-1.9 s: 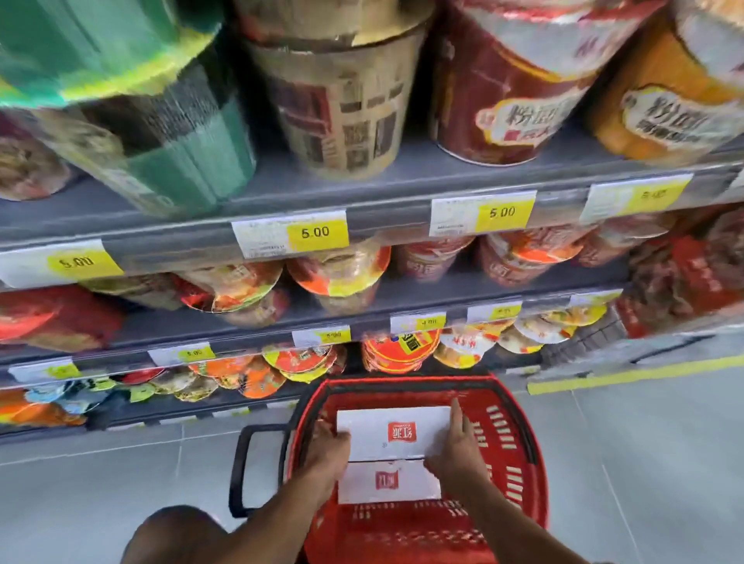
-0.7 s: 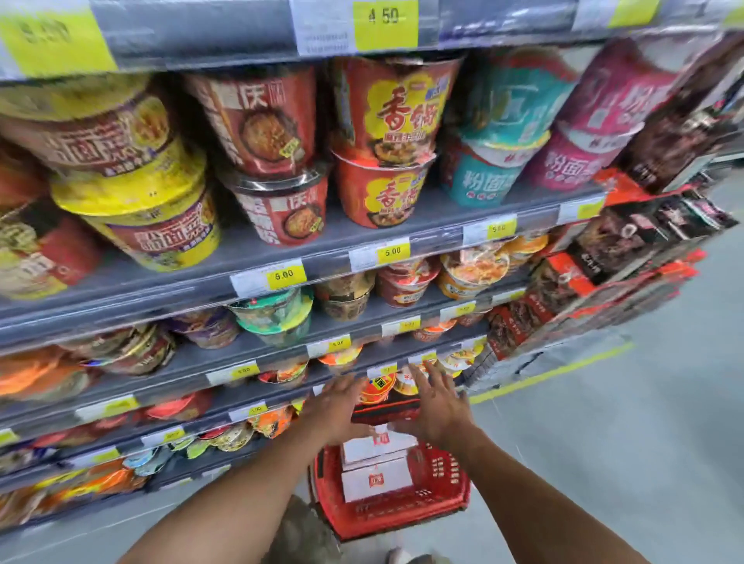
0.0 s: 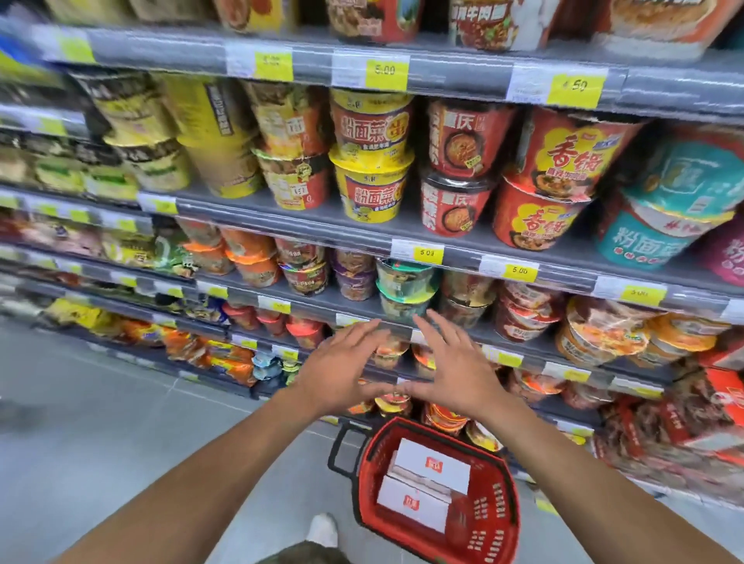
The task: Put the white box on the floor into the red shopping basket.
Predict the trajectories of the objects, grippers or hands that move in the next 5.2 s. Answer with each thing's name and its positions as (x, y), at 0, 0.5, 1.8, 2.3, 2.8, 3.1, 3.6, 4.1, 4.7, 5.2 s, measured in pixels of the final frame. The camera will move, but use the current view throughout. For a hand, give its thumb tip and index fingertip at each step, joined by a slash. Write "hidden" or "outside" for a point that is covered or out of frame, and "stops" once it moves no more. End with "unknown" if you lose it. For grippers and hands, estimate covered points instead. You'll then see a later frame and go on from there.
left hand: (398, 387)/(387, 327) (188, 410)/(166, 350) outside outside outside outside outside outside outside outside
right hand: (394, 387)/(415, 310) (187, 410)/(201, 320) outside outside outside outside outside outside outside outside

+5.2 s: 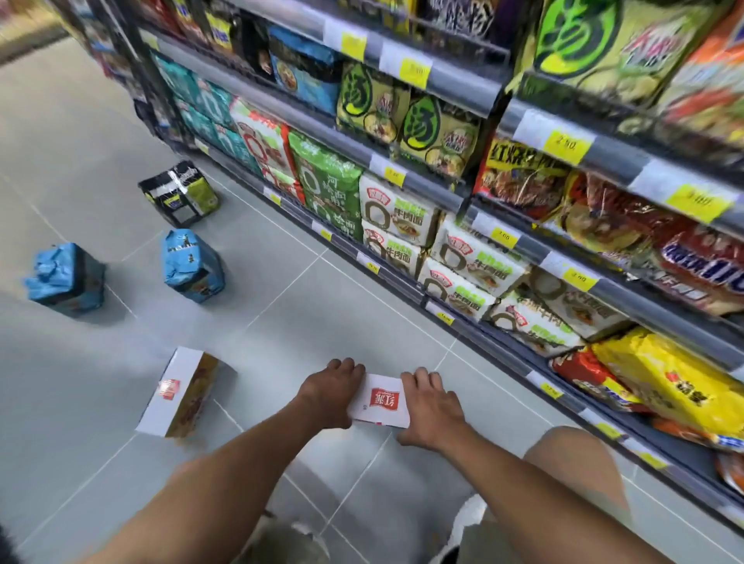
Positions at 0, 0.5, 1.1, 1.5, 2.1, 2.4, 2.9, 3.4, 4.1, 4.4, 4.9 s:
white box with red logo: (380, 400) (435, 322) (696, 247) outside hidden hidden hidden hidden hidden hidden hidden
left hand: (344, 419)/(355, 372) (395, 359)/(390, 242) (620, 242)/(650, 159) outside unknown
right hand: (399, 437)/(405, 384) (502, 375)/(497, 258) outside outside unknown

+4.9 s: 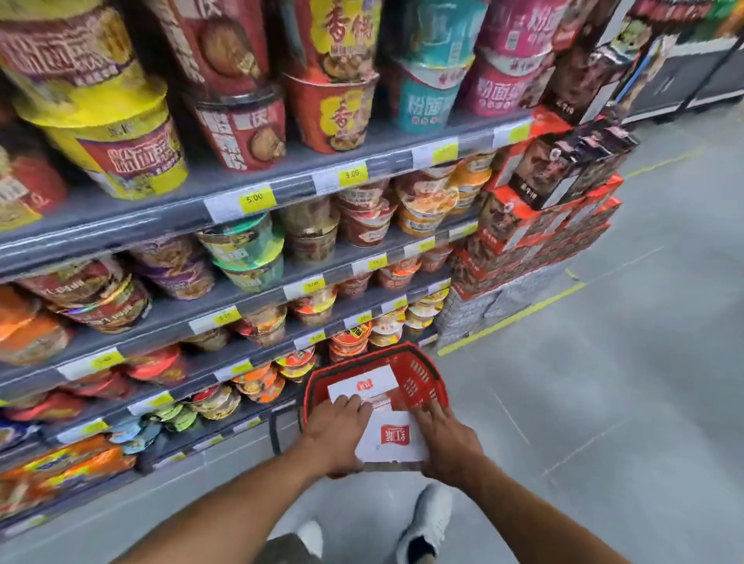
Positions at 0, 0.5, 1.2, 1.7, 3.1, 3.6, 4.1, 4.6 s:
white box with red logo: (391, 438) (385, 415) (365, 414) (363, 403) hidden hidden hidden hidden
left hand: (368, 459)/(362, 406) (372, 436)/(358, 395) (345, 433)/(342, 398) (338, 404)/(327, 356) outside unknown
right hand: (418, 454)/(412, 394) (406, 423)/(394, 384) (385, 415)/(371, 389) (379, 388)/(375, 344) outside outside unknown

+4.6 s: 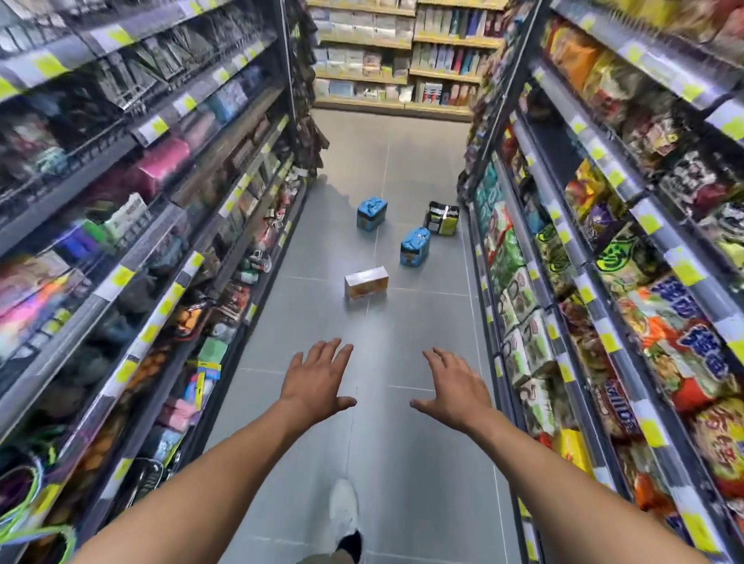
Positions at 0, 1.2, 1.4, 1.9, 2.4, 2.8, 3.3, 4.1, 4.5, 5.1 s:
white box with red logo: (366, 283) (366, 283) (366, 283) (366, 283) (366, 281) (365, 282) (366, 229) (416, 160) (447, 172) (452, 242)
left hand: (356, 387)/(346, 332) (360, 200)/(350, 178) (354, 189)/(344, 169) (357, 221)/(348, 208) (358, 278)/(354, 266) (357, 279)/(353, 267) (358, 221)/(353, 208) (404, 141)/(409, 130) (432, 148)/(452, 140) (443, 200)/(474, 207)
right hand: (408, 390)/(425, 340) (395, 192)/(397, 173) (386, 181)/(388, 165) (380, 218)/(378, 205) (375, 272)/(371, 262) (374, 274)/(372, 265) (379, 220)/(374, 208) (427, 151)/(431, 138) (446, 162)/(465, 154) (434, 223)/(466, 231)

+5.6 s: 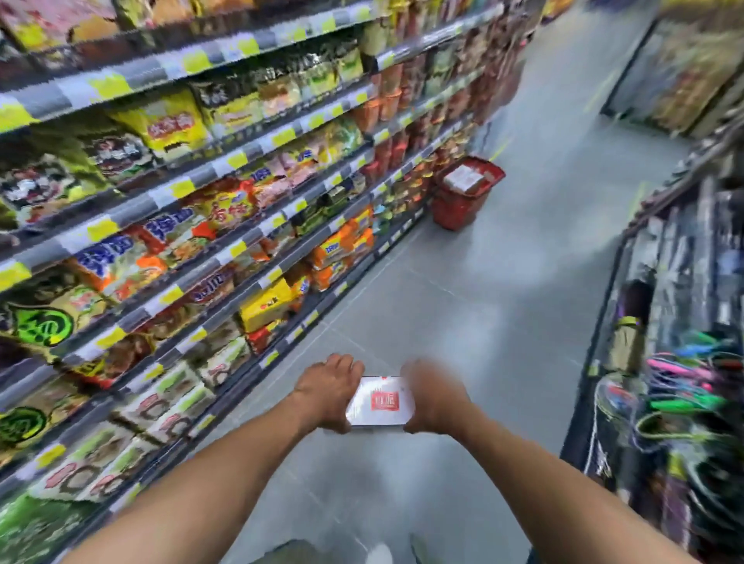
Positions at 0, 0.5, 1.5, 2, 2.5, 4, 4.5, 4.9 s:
white box with red logo: (380, 401) (463, 334) (522, 205) (516, 161) (524, 138) (503, 151) (490, 163) (482, 171)
left hand: (354, 423)/(357, 374) (438, 333)/(445, 307) (510, 196)/(513, 181) (505, 150)/(508, 139) (519, 128)/(520, 118) (493, 136)/(499, 131) (485, 148)/(486, 146) (484, 155)/(478, 157)
right hand: (409, 424)/(409, 372) (483, 347)/(494, 318) (541, 202)/(544, 188) (530, 155)/(535, 145) (539, 130)/(542, 122) (523, 136)/(518, 142) (506, 147)/(506, 152) (492, 154)/(491, 162)

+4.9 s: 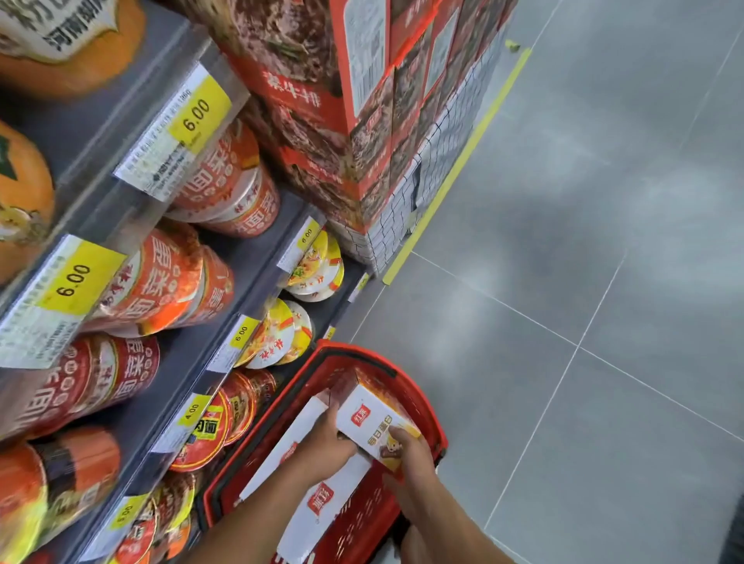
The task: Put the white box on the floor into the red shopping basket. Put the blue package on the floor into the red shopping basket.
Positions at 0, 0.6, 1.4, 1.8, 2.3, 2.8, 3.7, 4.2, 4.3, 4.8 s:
white box with red logo: (373, 421) (368, 406) (375, 418) (375, 418) (375, 418) hidden hidden hidden hidden hidden
left hand: (352, 444)/(348, 402) (350, 434)/(336, 390) outside outside unknown
right hand: (385, 431)/(391, 426) (377, 421)/(385, 412) outside unknown

